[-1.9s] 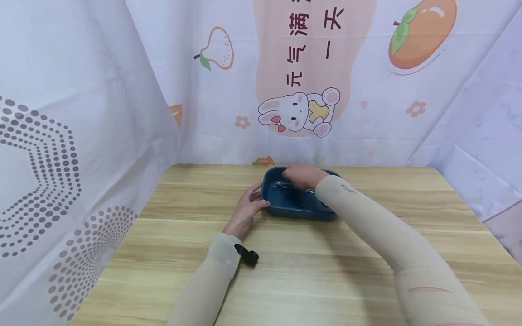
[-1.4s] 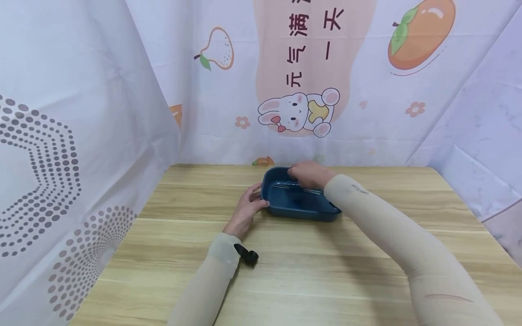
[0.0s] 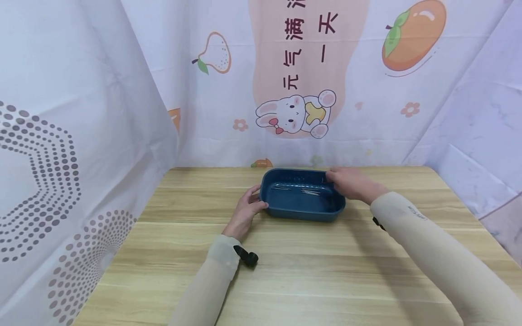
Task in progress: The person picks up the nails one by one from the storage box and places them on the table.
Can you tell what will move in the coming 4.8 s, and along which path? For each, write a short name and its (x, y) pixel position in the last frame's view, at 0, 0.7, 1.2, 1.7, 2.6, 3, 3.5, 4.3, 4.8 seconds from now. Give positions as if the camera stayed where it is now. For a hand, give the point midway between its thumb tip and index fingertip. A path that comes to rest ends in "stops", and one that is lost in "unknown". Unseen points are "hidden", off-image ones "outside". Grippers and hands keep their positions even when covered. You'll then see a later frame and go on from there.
thin metal nail: (328, 180) (343, 183) (349, 188) (354, 190) (355, 198) stops
right hand: (331, 185) (348, 187) (355, 189) (359, 192) (358, 201) (357, 201) (357, 201) (349, 190) (340, 181)

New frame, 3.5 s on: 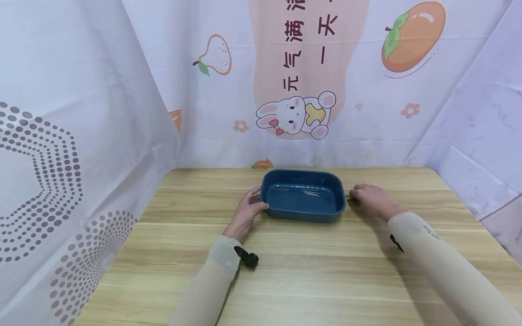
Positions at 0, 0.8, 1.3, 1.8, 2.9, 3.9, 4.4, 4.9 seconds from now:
right hand: (357, 202) (349, 191) (340, 182) (320, 177) (291, 178) (280, 190) stops

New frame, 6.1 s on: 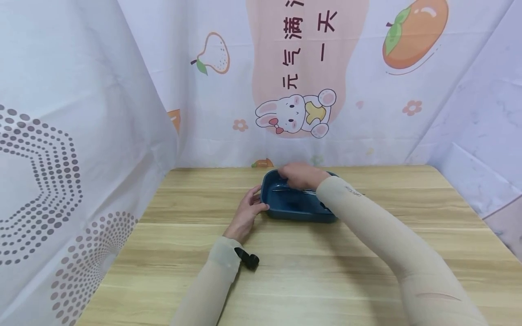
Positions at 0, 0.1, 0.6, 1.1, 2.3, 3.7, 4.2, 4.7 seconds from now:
thin metal nail: (281, 180) (282, 180) (291, 182) (299, 185) (335, 189) (357, 201) stops
right hand: (283, 182) (284, 182) (290, 185) (301, 190) (339, 193) (362, 203) stops

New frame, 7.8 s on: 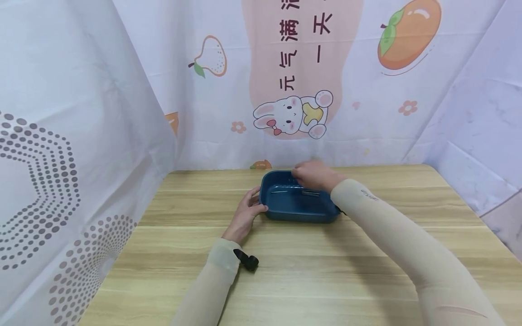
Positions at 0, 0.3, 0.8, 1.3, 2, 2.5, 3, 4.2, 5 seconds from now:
thin metal nail: hidden hidden hidden hidden hidden (274, 189) (276, 186) (295, 184) (325, 188)
right hand: (295, 181) (286, 182) (277, 184) (272, 191) (273, 194) (272, 194) (277, 191) (295, 185) (328, 191)

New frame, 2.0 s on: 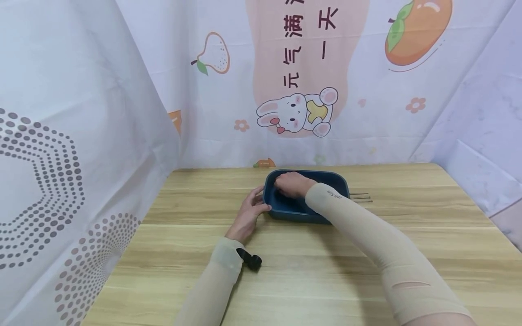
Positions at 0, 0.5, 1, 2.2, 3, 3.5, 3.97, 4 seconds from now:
thin metal nail: hidden (277, 188) (280, 185) (299, 183) (330, 187) (342, 191) (352, 194) (353, 194)
right hand: (276, 193) (276, 193) (280, 190) (299, 184) (332, 190) (345, 195) (354, 197) (355, 197)

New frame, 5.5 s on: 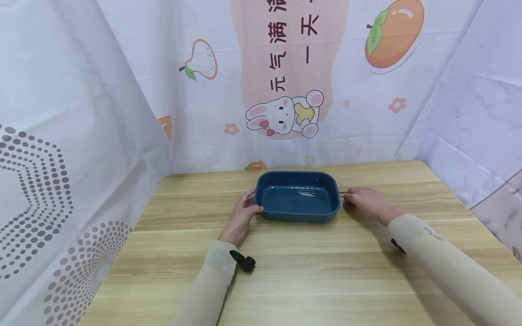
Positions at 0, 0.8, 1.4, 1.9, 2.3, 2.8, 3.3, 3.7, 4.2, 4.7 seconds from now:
left hand: (257, 199) (257, 200) (257, 200) (257, 200) (257, 199) (257, 200) (257, 200) (257, 200) (256, 188) (277, 177)
right hand: (350, 207) (347, 201) (343, 191) (336, 192) (335, 192) (331, 196) unknown

